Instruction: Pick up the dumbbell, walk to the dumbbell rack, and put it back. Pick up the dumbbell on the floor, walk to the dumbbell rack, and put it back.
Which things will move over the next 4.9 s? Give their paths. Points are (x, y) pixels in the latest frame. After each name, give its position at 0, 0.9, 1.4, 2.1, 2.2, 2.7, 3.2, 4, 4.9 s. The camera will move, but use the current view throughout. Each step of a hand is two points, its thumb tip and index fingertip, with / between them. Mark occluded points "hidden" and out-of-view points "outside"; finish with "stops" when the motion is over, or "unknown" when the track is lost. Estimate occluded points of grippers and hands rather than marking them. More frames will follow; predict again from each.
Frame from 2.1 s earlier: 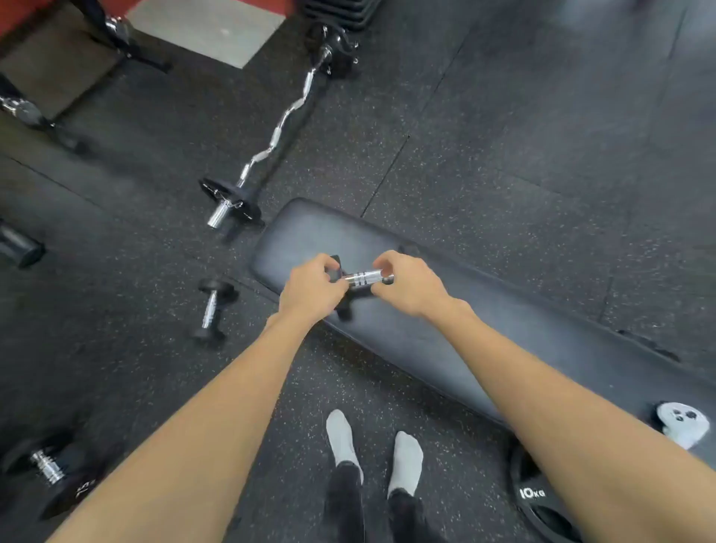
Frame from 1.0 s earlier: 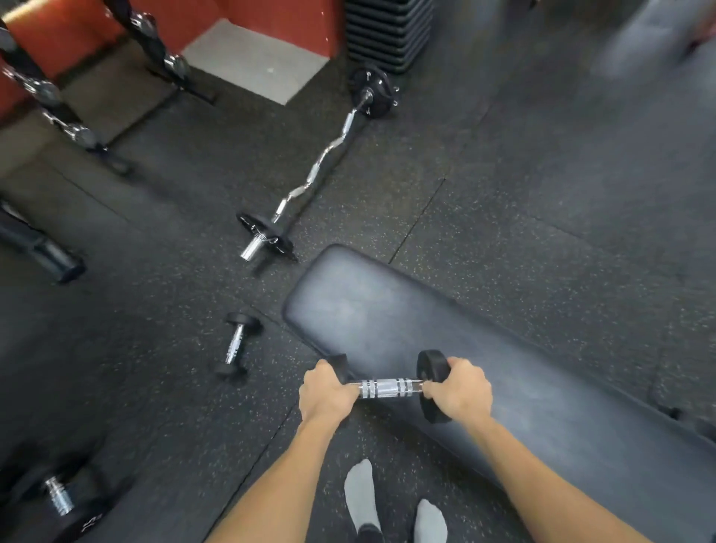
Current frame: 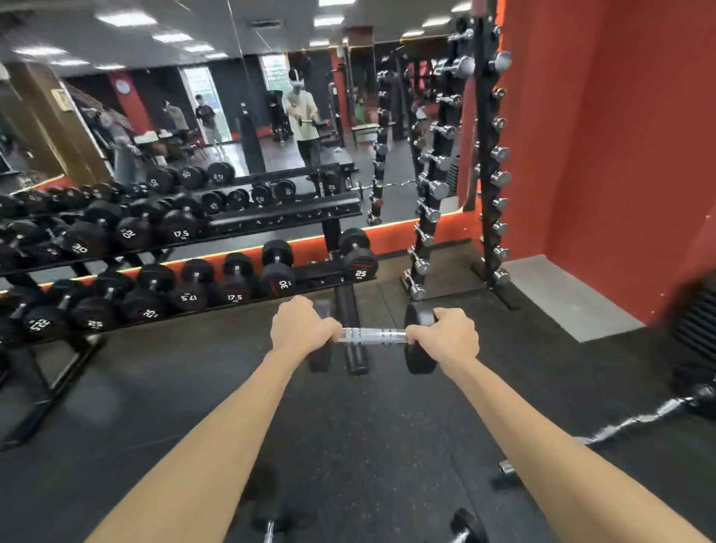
small black dumbbell with chrome handle: (371, 336) (297, 196) (326, 174) (343, 184) (344, 187) (343, 195) (342, 196) hidden hidden
left hand: (337, 336)/(317, 324) (299, 183)/(309, 168) (328, 163)/(333, 158) (345, 178)/(342, 182) (345, 183)/(343, 183) (342, 188)/(341, 192) (341, 186)/(340, 192) (415, 167)/(418, 168) (448, 376)/(448, 376)
right hand: (410, 338)/(426, 340) (287, 207)/(299, 206) (323, 182)/(323, 182) (339, 190)/(339, 190) (340, 191)/(339, 192) (341, 199)/(339, 199) (337, 194)/(340, 198) (415, 175)/(419, 171) (430, 388)/(440, 399)

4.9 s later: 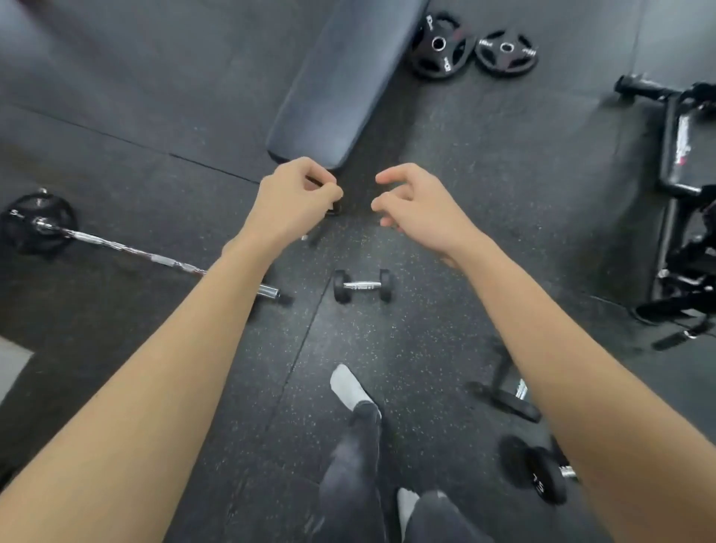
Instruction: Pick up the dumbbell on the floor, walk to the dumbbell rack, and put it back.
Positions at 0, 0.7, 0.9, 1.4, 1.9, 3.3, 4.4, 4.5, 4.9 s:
small black dumbbell with chrome handle: (362, 286) (362, 286) (362, 286) (359, 286) (338, 267) hidden hidden hidden hidden
left hand: (340, 186)/(340, 186) (363, 256)/(365, 255) (363, 270)/(366, 268) (374, 296)/(371, 295) (346, 265)/(349, 262) unknown
right hand: (376, 203)/(374, 183) (370, 258)/(371, 251) (368, 265)/(368, 261) (370, 263)/(370, 258) (330, 225)/(331, 225) unknown

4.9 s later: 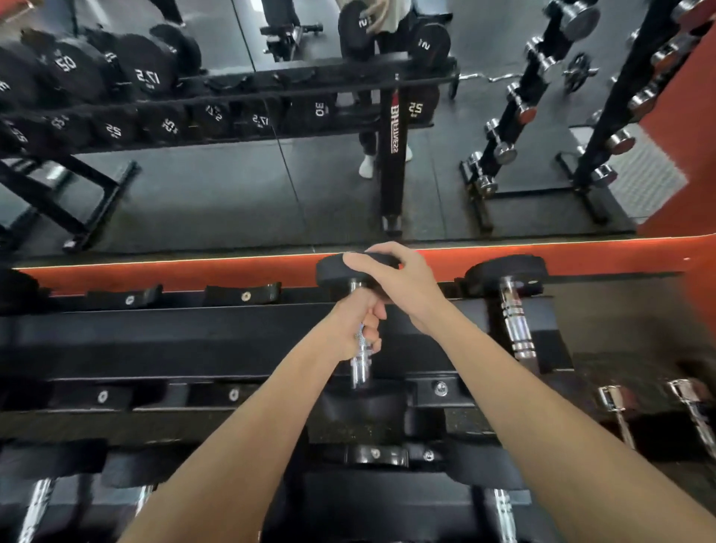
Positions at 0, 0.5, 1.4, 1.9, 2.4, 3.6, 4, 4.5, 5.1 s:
left hand: (373, 320)/(380, 317) (386, 319)/(381, 315) outside unknown

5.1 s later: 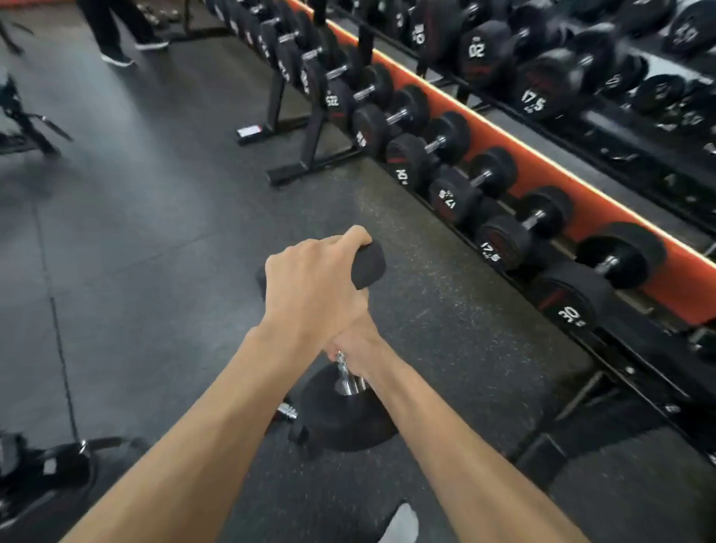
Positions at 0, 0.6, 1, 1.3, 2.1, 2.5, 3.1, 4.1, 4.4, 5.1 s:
black 7.5 kg dumbbell: (341, 347) outside outside outside outside outside outside stops
left hand: (347, 282)/(365, 239) outside outside outside outside outside outside unknown
right hand: (313, 311)/(322, 297) outside outside outside outside outside outside outside outside (297, 403)/(293, 404)

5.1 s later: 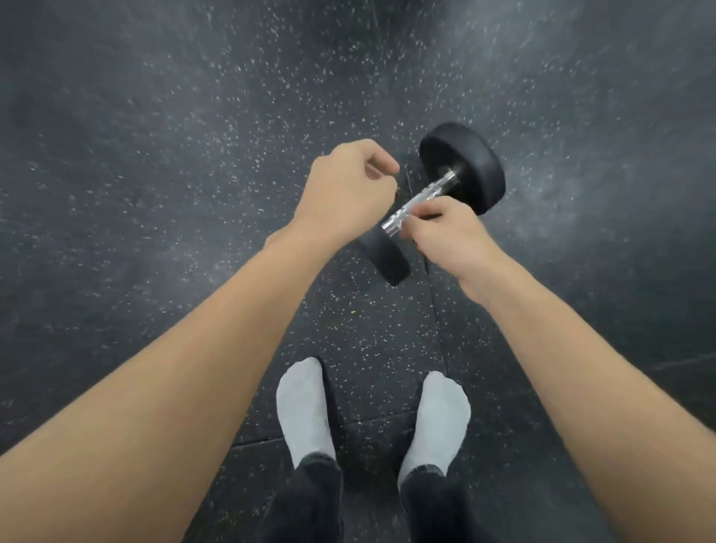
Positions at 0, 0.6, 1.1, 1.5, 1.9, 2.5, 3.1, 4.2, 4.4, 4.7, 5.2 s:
black 7.5 kg dumbbell: (422, 202) (441, 202) (423, 151) hidden hidden hidden hidden hidden hidden hidden hidden
left hand: (378, 181)/(399, 172) (395, 194)/(409, 199) (421, 37)/(391, 152) unknown
right hand: (394, 222)/(398, 215) (382, 254)/(397, 246) (400, 153)/(411, 179) unknown

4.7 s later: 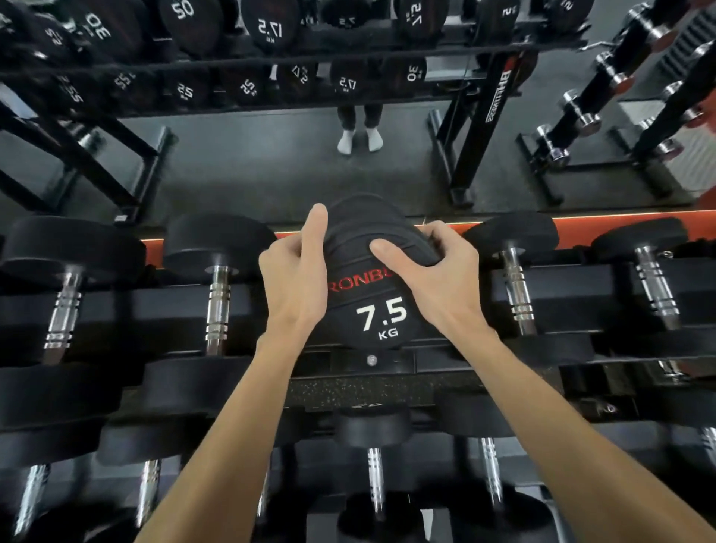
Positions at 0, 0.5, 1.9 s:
black 7.5 kg dumbbell: (369, 272) (365, 275) (371, 302)
left hand: (317, 204)/(317, 269) (337, 248)/(356, 268) (378, 318)/(374, 320)
right hand: (374, 243)/(405, 253) (358, 277)/(394, 276) (367, 376)/(378, 343)

